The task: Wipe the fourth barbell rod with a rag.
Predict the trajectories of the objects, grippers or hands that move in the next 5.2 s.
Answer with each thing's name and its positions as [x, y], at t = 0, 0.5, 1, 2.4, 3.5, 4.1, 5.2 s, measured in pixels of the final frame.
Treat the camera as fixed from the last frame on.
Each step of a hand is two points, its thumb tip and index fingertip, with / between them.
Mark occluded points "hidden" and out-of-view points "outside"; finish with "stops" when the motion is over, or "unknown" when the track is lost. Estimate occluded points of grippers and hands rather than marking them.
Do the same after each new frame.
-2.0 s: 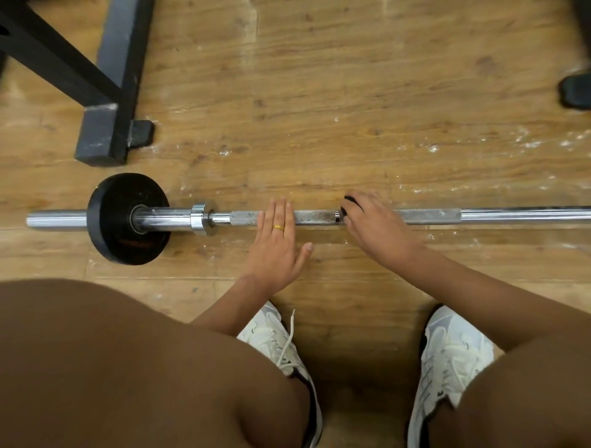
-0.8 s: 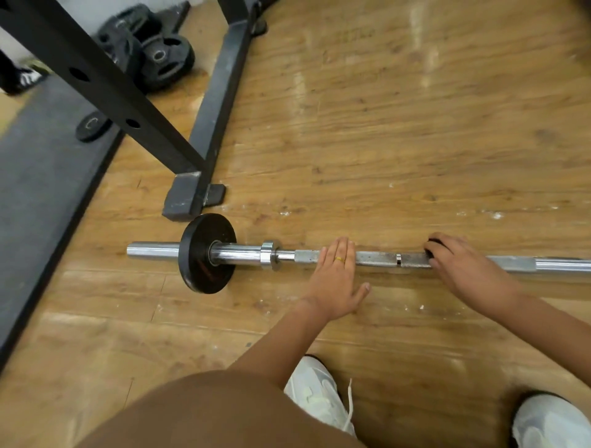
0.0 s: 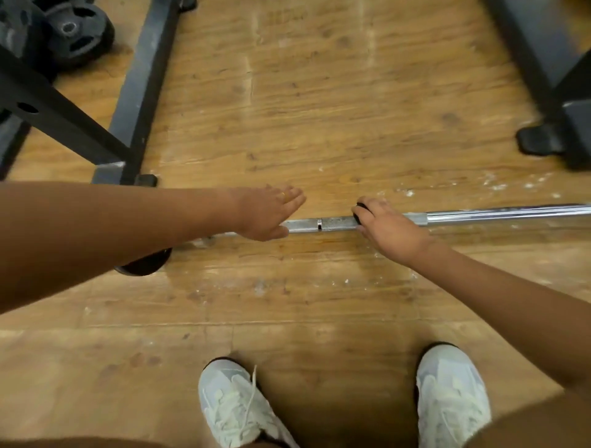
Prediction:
steel barbell with black plates: [337, 224] [341, 220] [344, 207] [346, 184] [367, 182] [400, 181] [424, 209]
black and green rag: [367, 212] [372, 207] [383, 195] [374, 176] [417, 170] [424, 173] [460, 199]
left hand: [289, 226]/[302, 188] [325, 219]/[314, 199] [323, 205]/[314, 188] [323, 177]/[310, 162] [335, 180]/[333, 176] [373, 185]/[368, 169] [398, 223]/[385, 199]
right hand: [359, 223]/[358, 206] [364, 218]/[363, 205] [374, 203]/[374, 193] [365, 182]/[365, 169] [404, 180]/[406, 164] [409, 187]/[409, 171] [445, 205]/[446, 190]

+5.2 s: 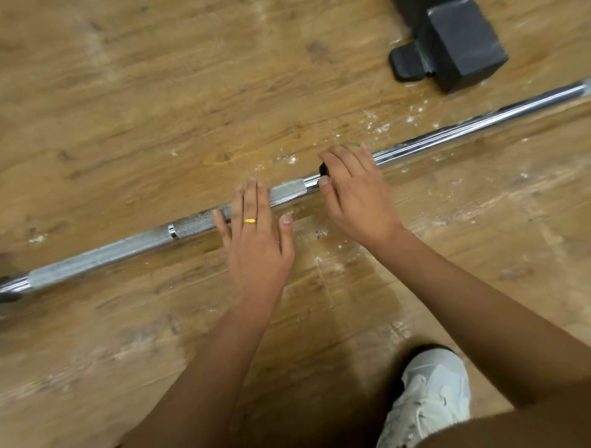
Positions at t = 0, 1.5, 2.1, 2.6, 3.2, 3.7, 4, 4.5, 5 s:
steel barbell with black plates: [305, 186] [348, 221] [345, 188] [366, 162] [370, 142] [359, 128] [340, 118] [328, 93] [321, 77]
black and green rag: [342, 162] [391, 195] [382, 166] [412, 136] [402, 121] [398, 103] [376, 96] [365, 71] [356, 58]
left hand: [279, 213]/[256, 183] [319, 256]/[302, 220] [308, 218]/[286, 182] [310, 205]/[283, 164] [296, 185]/[277, 144] [292, 168]/[269, 129] [286, 151]/[264, 107] [302, 144]/[274, 90] [286, 121]/[268, 74]
right hand: [327, 175]/[325, 153] [382, 207]/[376, 191] [371, 179]/[366, 163] [398, 148]/[395, 133] [389, 130]/[384, 116] [383, 112]/[380, 100] [363, 109]/[362, 91] [350, 84]/[351, 65] [340, 81]/[344, 59]

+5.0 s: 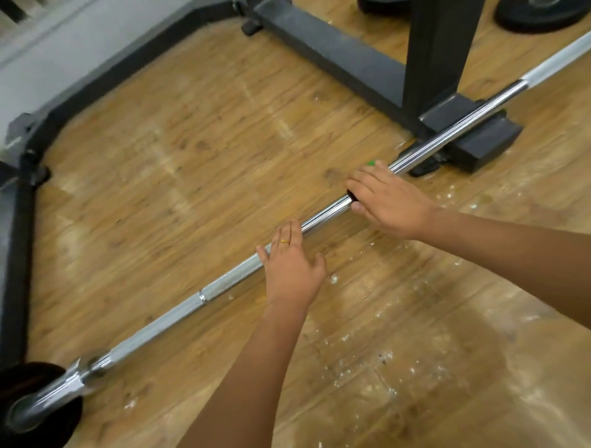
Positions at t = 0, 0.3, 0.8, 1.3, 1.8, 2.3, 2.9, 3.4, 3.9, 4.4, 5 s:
steel barbell with black plates: [337, 207] [346, 210] [402, 212] [426, 229] [451, 230] [458, 247] [448, 244] [449, 250] [510, 223] [523, 231] [499, 218]
black and green rag: [364, 182] [375, 181] [423, 185] [452, 200] [481, 198] [476, 216] [472, 215] [481, 222] [569, 172] outside [586, 153]
left hand: [316, 252]/[292, 218] [322, 259]/[295, 224] [377, 262]/[342, 226] [405, 294]/[370, 244] [425, 305]/[383, 253] [443, 302]/[421, 242] [424, 315]/[427, 250] [423, 328]/[428, 263] [492, 279]/[462, 224] [497, 281]/[467, 231] [476, 260]/[446, 216]
right hand: [356, 204]/[354, 184] [357, 198]/[359, 182] [414, 200]/[408, 187] [437, 218]/[431, 205] [465, 209]/[454, 196] [464, 233]/[450, 216] [461, 232]/[447, 207] [463, 241]/[457, 214] [554, 187]/[537, 181] outside [573, 174]/[552, 164]

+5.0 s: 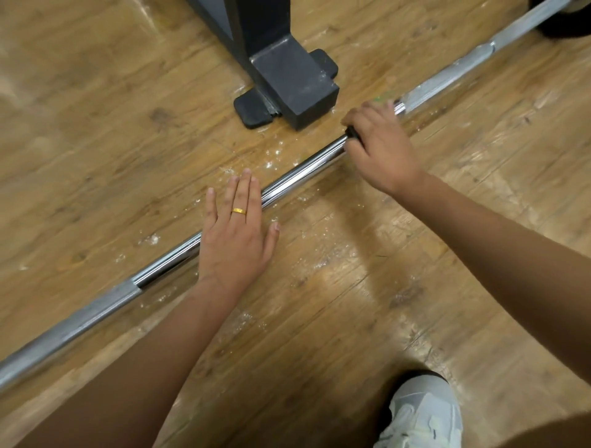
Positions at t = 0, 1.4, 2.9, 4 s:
steel barbell with black plates: [294, 178] [262, 143] [301, 171] [287, 202]
black and green rag: [367, 120] [341, 82] [379, 112] [383, 121]
left hand: [273, 218]/[249, 175] [251, 175]/[215, 138] [335, 203]/[353, 147] [330, 187]/[363, 134]
right hand: [354, 140]/[347, 128] [329, 103]/[323, 77] [368, 129]/[361, 112] [372, 141]/[377, 104]

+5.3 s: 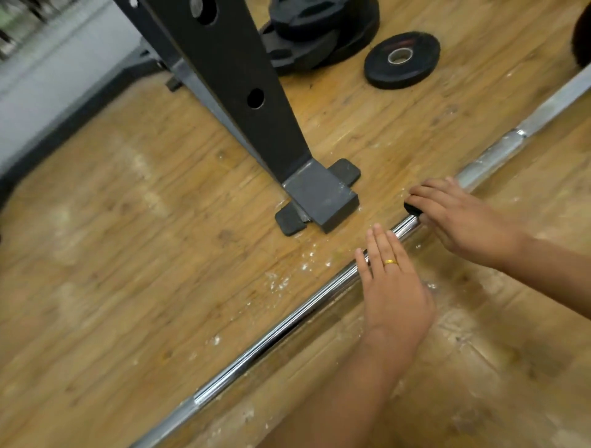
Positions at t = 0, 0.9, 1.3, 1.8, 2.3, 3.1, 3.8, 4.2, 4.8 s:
steel barbell with black plates: [342, 279] [345, 282] [362, 274] [376, 272] [367, 287] [401, 312] [437, 333] [448, 338] [384, 309]
black and green rag: [426, 200] [464, 177] [475, 175] [481, 176] [491, 178] [554, 185] [568, 222] outside [515, 191]
left hand: [420, 276]/[383, 229] [429, 279]/[395, 229] [433, 273]/[403, 225] [449, 253]/[424, 209] [450, 262]/[428, 213] [490, 302]/[468, 237] [525, 341]/[505, 269] [514, 350]/[511, 290] [466, 293]/[453, 240]
right hand: [422, 213]/[413, 199] [463, 187]/[450, 170] [473, 182]/[459, 169] [473, 196]/[464, 177] [490, 203]/[478, 181] [535, 201]/[530, 166] [560, 238]/[544, 212] [588, 230]/[572, 206] [508, 205]/[493, 186]

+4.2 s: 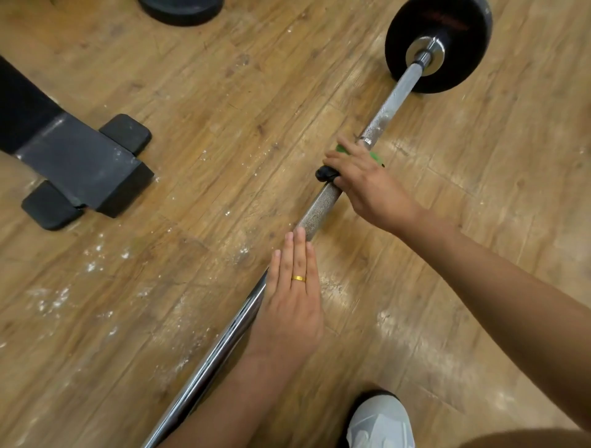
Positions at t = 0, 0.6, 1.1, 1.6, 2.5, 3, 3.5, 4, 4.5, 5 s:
steel barbell with black plates: [254, 300] [185, 295] [153, 219] [158, 182] [203, 190] [239, 180] [242, 191] [244, 190] [243, 186] [251, 194]
black and green rag: [344, 165] [294, 147] [254, 101] [249, 69] [281, 89] [317, 76] [346, 54] [331, 74] [337, 61] [352, 49]
left hand: [305, 290]/[297, 240] [266, 252]/[248, 203] [244, 203]/[214, 145] [244, 141]/[213, 93] [284, 152]/[266, 97] [320, 138]/[286, 100] [322, 152]/[295, 106] [318, 157]/[294, 108] [318, 152]/[295, 103] [329, 157]/[304, 109]
right hand: [342, 177]/[333, 158] [290, 160]/[277, 143] [249, 108]/[238, 98] [253, 78]/[247, 77] [300, 92]/[270, 72] [328, 87]/[314, 67] [355, 69]/[343, 47] [327, 91]/[315, 70] [339, 72]/[324, 63] [351, 53]/[341, 53]

